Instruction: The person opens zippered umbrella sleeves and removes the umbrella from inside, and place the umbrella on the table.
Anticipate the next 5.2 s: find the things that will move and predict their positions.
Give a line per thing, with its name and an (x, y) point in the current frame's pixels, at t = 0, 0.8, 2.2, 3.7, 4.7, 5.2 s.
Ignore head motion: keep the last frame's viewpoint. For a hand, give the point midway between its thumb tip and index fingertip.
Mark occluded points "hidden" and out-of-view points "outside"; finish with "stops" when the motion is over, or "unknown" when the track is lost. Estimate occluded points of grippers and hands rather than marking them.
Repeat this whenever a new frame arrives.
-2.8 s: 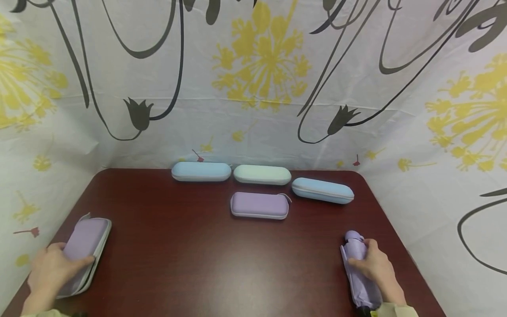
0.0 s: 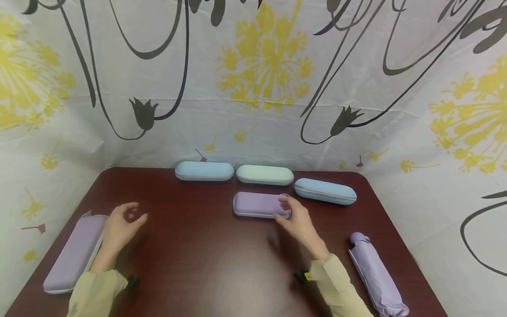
light blue umbrella case: (204, 171) (204, 171) (202, 174) (187, 194) (186, 226) (207, 235)
left hand: (145, 210) (175, 178) (179, 169) (163, 188) (158, 222) (178, 230)
right hand: (282, 208) (237, 178) (228, 176) (218, 194) (220, 223) (240, 234)

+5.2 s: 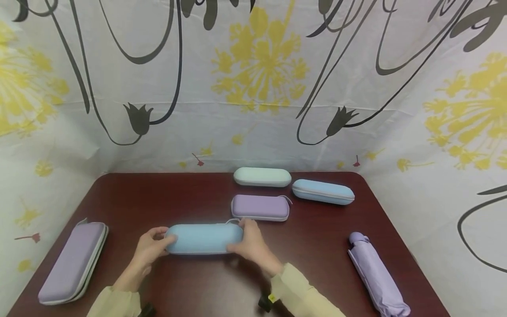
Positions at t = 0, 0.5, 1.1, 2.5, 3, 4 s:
light blue umbrella case: (204, 239) (224, 243) (238, 248) (239, 251) stops
left hand: (176, 235) (196, 238) (210, 242) (219, 249) stops
right hand: (238, 237) (258, 243) (273, 250) (271, 236) (270, 240) (273, 240)

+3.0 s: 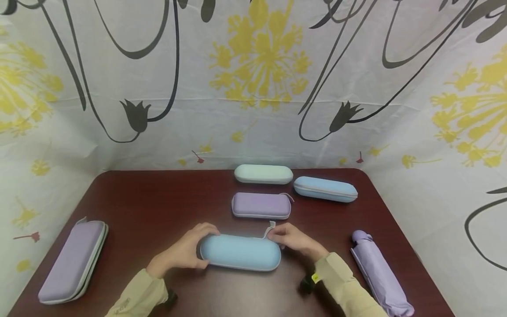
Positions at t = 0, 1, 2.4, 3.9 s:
right hand: (272, 239) (274, 239) (289, 254) (286, 265)

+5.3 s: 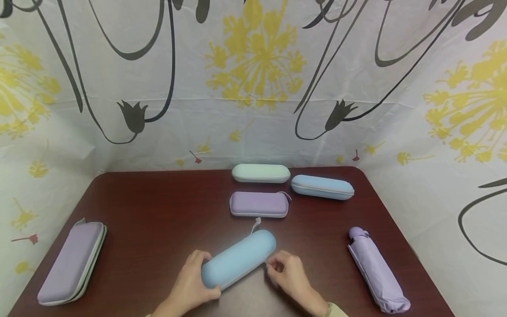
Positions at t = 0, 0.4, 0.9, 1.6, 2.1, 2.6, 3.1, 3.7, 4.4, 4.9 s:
left hand: (220, 274) (222, 277) (222, 280) (231, 291) (234, 294) (236, 294) (239, 292) (240, 291) (225, 276) (241, 234)
right hand: (274, 266) (272, 265) (272, 265) (268, 266) (264, 273) (264, 278) (263, 284) (262, 292) stops

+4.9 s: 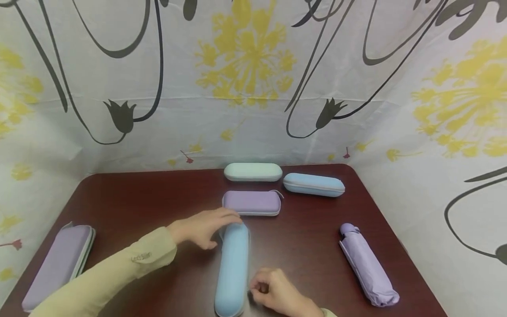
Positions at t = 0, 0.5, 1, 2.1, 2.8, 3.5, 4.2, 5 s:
light blue umbrella case: (233, 268) (232, 269) (237, 270) (248, 262) (249, 258) (250, 253) (247, 250) (247, 249)
left hand: (233, 234) (239, 241) (234, 245) (234, 248) (233, 249) (233, 251) (229, 251) (229, 252)
right hand: (257, 292) (256, 292) (263, 288) (292, 285) (294, 283) (291, 277) (292, 271) (268, 272)

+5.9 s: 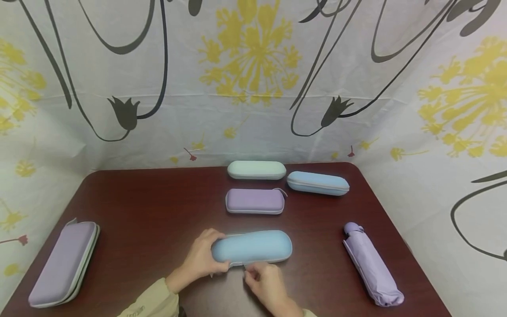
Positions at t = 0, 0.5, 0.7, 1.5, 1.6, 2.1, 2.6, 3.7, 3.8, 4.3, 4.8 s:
light blue umbrella case: (251, 247) (252, 248) (252, 248) (251, 257) (250, 259) (247, 267) (239, 271) (233, 270) (232, 271) stops
left hand: (232, 251) (232, 251) (233, 251) (232, 247) (232, 246) (237, 237) (241, 233) (236, 244) (236, 248) (230, 252) (225, 255)
right hand: (251, 273) (251, 272) (258, 265) (276, 254) (275, 259) (266, 281) (253, 292) (255, 261) (255, 261) (255, 262) (260, 263)

